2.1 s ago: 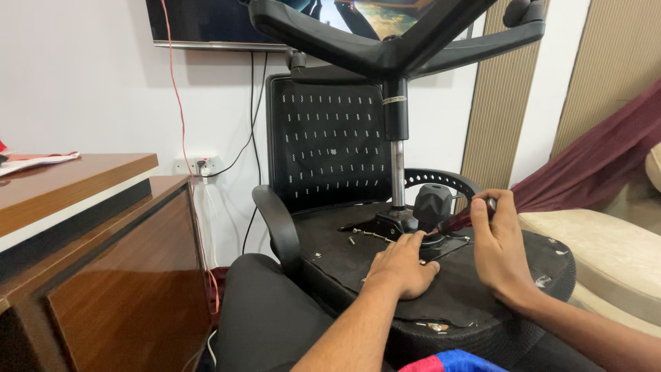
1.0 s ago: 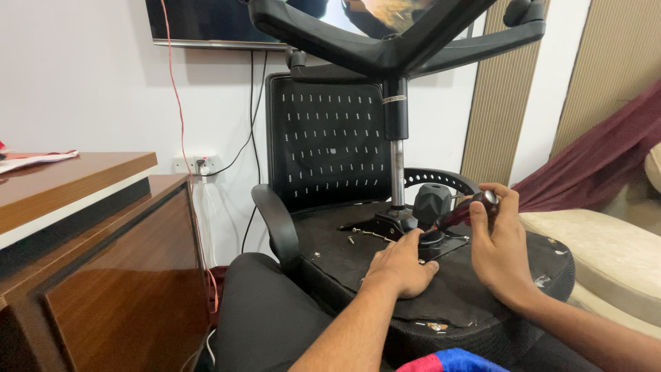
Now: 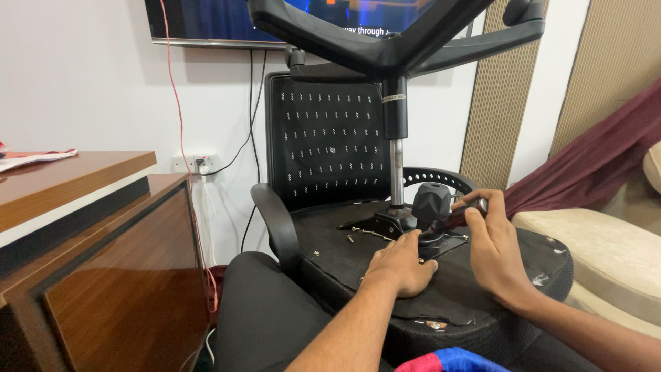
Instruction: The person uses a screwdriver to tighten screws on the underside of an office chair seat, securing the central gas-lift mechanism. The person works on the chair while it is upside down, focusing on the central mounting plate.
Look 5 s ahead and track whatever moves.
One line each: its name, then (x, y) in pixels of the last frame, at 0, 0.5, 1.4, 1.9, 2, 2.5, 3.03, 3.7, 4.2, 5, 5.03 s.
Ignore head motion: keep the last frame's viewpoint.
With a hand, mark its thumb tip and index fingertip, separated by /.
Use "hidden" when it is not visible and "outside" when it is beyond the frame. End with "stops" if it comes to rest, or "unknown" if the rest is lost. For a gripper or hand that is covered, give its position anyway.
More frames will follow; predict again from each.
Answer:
right hand: (475, 207)/(469, 200) (463, 204)/(469, 193) (473, 204)/(469, 205) (473, 200)/(481, 197) (476, 200)/(482, 194) (476, 202)/(482, 199) (477, 203)/(483, 187) (474, 205)/(487, 192) (469, 205)/(482, 198) (470, 206)/(486, 193) (471, 206)/(487, 191)

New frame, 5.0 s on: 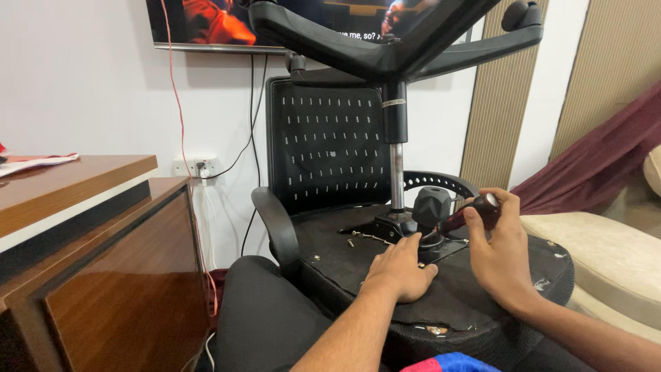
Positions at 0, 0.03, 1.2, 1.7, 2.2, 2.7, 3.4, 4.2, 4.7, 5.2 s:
right hand: (470, 209)/(486, 196) (471, 209)/(486, 194) (469, 207)/(483, 203) (469, 211)/(479, 198) (464, 210)/(481, 194) (457, 213)/(470, 205) (463, 209)/(474, 204) (454, 214)/(471, 205) (460, 213)/(473, 202) (466, 210)/(478, 193)

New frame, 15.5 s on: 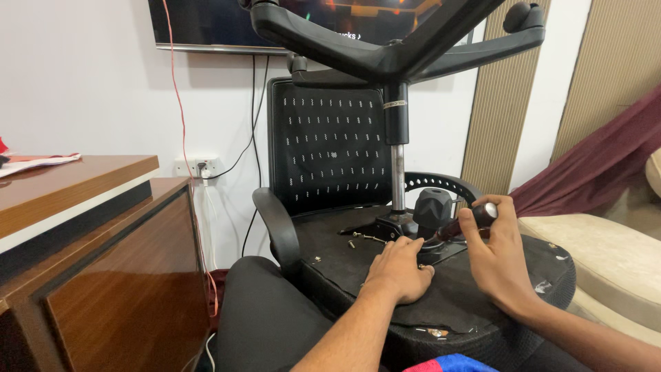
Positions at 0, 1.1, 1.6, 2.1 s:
dark red-handled screwdriver: (459, 224) (463, 217) (463, 219) (439, 217)
left hand: (431, 270)/(418, 238) (428, 269)/(421, 235) (429, 268)/(425, 231) (430, 236)/(429, 189)
right hand: (467, 212)/(479, 208) (471, 212)/(488, 192) (468, 212)/(485, 192) (438, 236)/(450, 195)

